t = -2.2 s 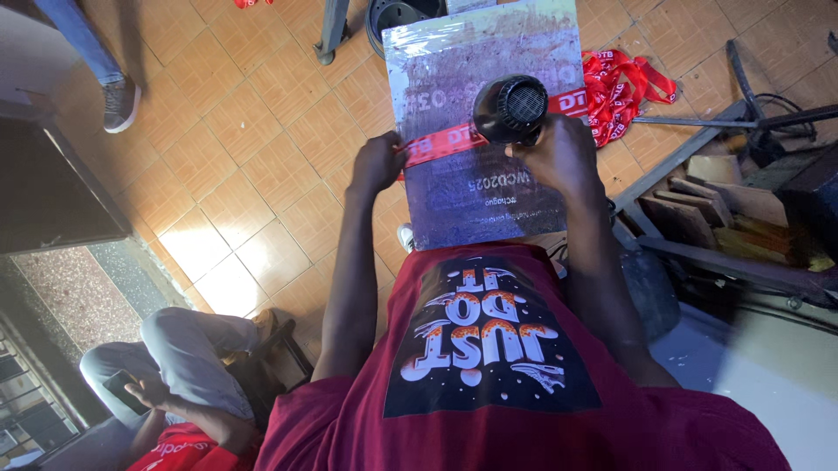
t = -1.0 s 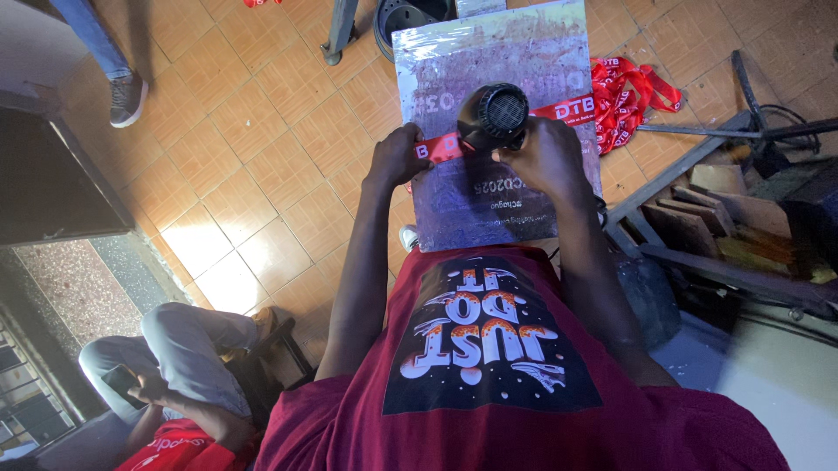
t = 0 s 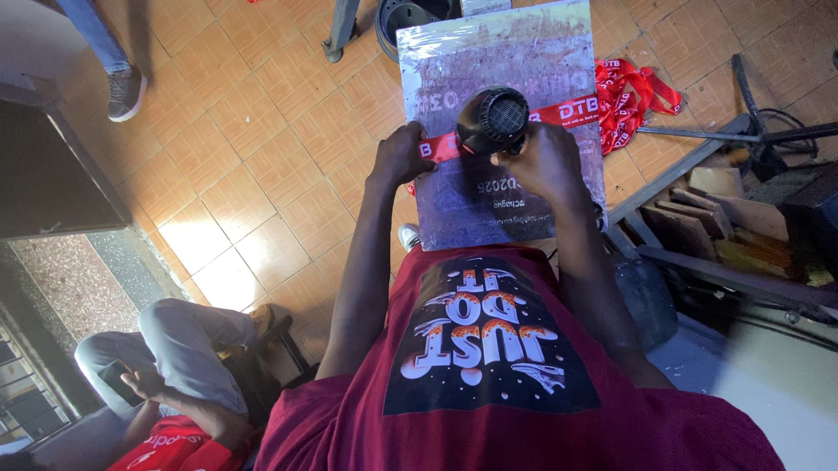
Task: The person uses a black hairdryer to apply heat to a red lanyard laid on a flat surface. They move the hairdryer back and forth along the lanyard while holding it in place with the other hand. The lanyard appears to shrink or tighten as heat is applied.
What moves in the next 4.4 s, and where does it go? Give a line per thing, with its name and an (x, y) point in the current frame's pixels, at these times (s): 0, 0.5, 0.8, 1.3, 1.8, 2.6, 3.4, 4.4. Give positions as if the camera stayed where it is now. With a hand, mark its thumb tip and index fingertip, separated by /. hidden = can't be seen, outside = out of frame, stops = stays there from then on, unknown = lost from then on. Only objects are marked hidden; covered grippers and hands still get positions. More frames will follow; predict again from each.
black hairdryer: (492, 122) (483, 128) (513, 121) (484, 134) (510, 125) (523, 120) stops
red lanyard with white lettering: (449, 145) (442, 148) (468, 140) (526, 121) (465, 142) stops
left hand: (432, 169)/(424, 139) (434, 172)/(425, 139) (434, 172)/(425, 138) (435, 172)/(425, 138) (435, 163)/(426, 141) (402, 159)/(399, 156) (431, 140)/(426, 140) (431, 140)/(425, 141)
right hand: (498, 158)/(516, 153) (492, 162)/(511, 158) (519, 159)/(537, 154) (491, 169)/(510, 162) (517, 164)/(530, 156) (525, 158)/(543, 154) stops

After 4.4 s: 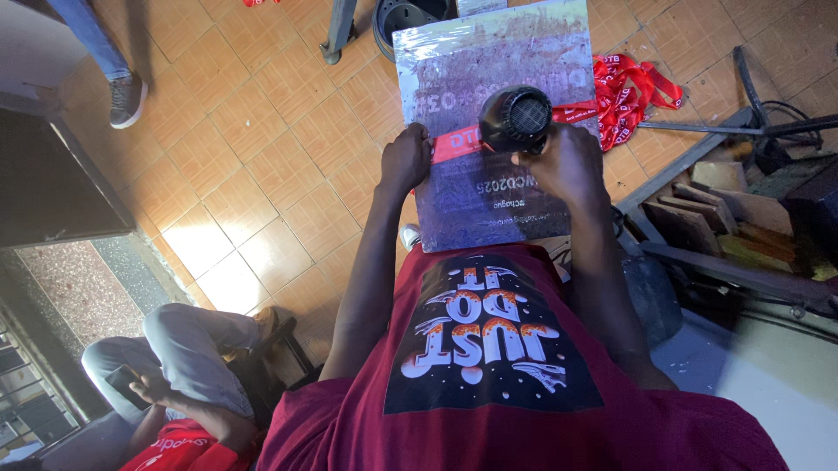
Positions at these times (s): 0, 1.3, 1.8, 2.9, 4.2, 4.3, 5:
black hairdryer: (515, 120) (493, 136) (486, 127) (496, 132) (513, 113) (506, 115) (512, 119)
red lanyard with white lettering: (469, 139) (450, 146) (443, 146) (453, 142) (467, 131) (460, 135) (466, 139)
left hand: (429, 141)/(424, 142) (429, 143)/(424, 140) (437, 152)/(426, 137) (445, 153)/(438, 138) (424, 146)/(415, 141) (432, 145)/(424, 137) (429, 154)/(424, 149)
right hand: (517, 155)/(538, 153) (502, 170)/(520, 163) (495, 160)/(513, 154) (504, 166)/(523, 160) (510, 150)/(533, 147) (508, 151)/(528, 148) (512, 155)/(535, 151)

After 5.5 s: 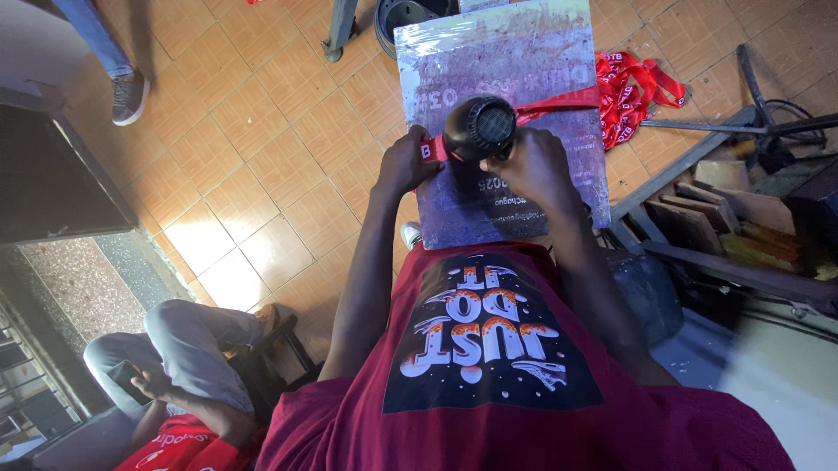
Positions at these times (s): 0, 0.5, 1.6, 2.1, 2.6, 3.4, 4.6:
black hairdryer: (479, 130) (528, 116) (488, 126) (494, 124) (507, 119) (548, 110) (501, 124)
red lanyard with white lettering: (524, 113) (480, 130) (447, 143) (451, 142) (463, 137) (495, 122) (453, 144)
left hand: (440, 170)/(425, 142) (439, 168)/(425, 143) (439, 170)/(424, 139) (435, 168)/(422, 138) (432, 164)/(418, 134) (479, 136)/(481, 119) (440, 162)/(430, 134)
right hand: (488, 166)/(507, 158) (527, 154)/(547, 147) (494, 160)/(513, 156) (499, 159)/(516, 155) (511, 157)/(530, 153) (538, 151)/(556, 141) (504, 162)/(521, 157)

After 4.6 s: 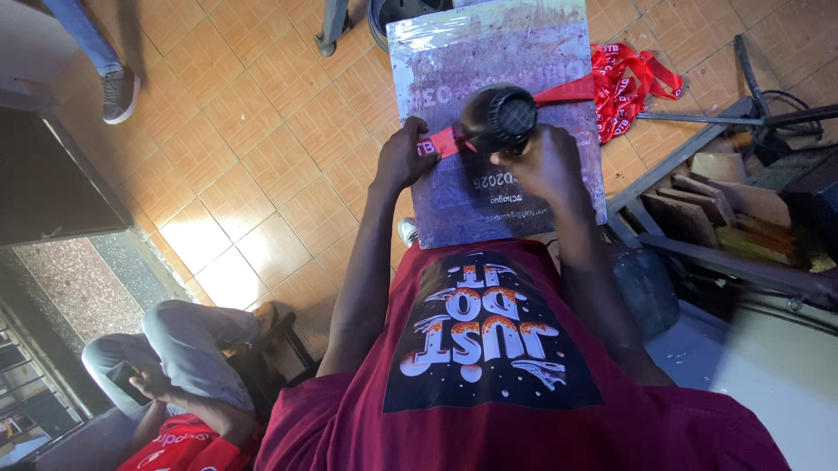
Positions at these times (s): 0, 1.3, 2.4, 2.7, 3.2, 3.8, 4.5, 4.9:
black hairdryer: (498, 120) (486, 133) (501, 116) (491, 122) (490, 129) (512, 108) (512, 118) (515, 141)
red lanyard with white lettering: (449, 140) (442, 139) (456, 133) (447, 137) (445, 137) (465, 129) (461, 131) (483, 114)
right hand: (500, 159)/(518, 154) (496, 169)/(514, 163) (504, 149)/(524, 145) (498, 154)/(515, 151) (496, 165)/(517, 159) (510, 145)/(531, 140) (502, 159)/(515, 134) (496, 180)/(504, 171)

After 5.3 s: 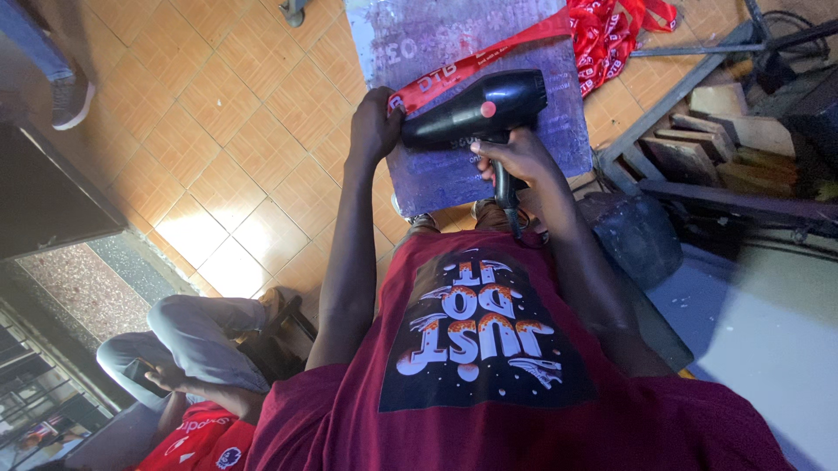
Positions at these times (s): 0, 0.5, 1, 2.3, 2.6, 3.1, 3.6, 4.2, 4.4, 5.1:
red lanyard with white lettering: (474, 63) (474, 64) (460, 62) (457, 69) (461, 77) (466, 77) stops
left hand: (401, 108)/(397, 99) (396, 105)/(395, 106) (392, 81)/(393, 90) (347, 93)/(349, 103) (356, 96)/(357, 105) (363, 94)/(359, 104) (366, 91)/(362, 101) (353, 95)/(353, 105) stops
right hand: (471, 148)/(478, 154) (532, 78)/(547, 87) (529, 46)/(525, 30) (544, 46)/(546, 45) (559, 46)/(556, 53) (584, 41)/(573, 31) (585, 58)/(577, 58) (581, 34)/(575, 34) (578, 43)/(565, 37) (569, 29)/(562, 21)

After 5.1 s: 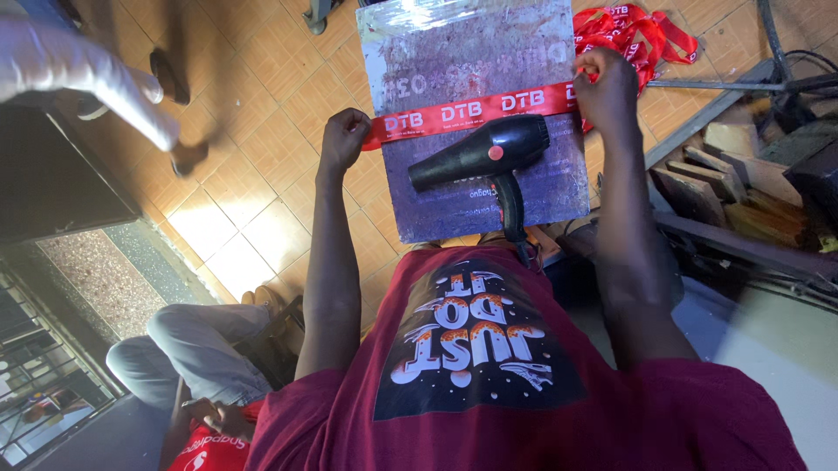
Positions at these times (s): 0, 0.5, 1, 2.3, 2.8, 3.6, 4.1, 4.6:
black hairdryer: (490, 152) (490, 152) (495, 154) (523, 109) (530, 108) (494, 103) (456, 100) (438, 101)
red lanyard with white lettering: (477, 111) (476, 112) (483, 111) (416, 125) (446, 122) (436, 129) (431, 128) (498, 105)
left hand: (364, 123)/(369, 127) (377, 127)/(373, 123) (382, 126)/(379, 121) (384, 131)/(374, 126) (384, 131)/(374, 126) (385, 129)/(376, 126) (382, 128)/(374, 127) (372, 115)/(374, 127)
right hand: (579, 73)/(572, 65) (505, 123)/(518, 133) (496, 189)/(516, 185) (498, 153)/(503, 155) (536, 138)/(502, 141) (480, 136)/(480, 157) (432, 143)/(445, 135) (436, 142)/(448, 137)

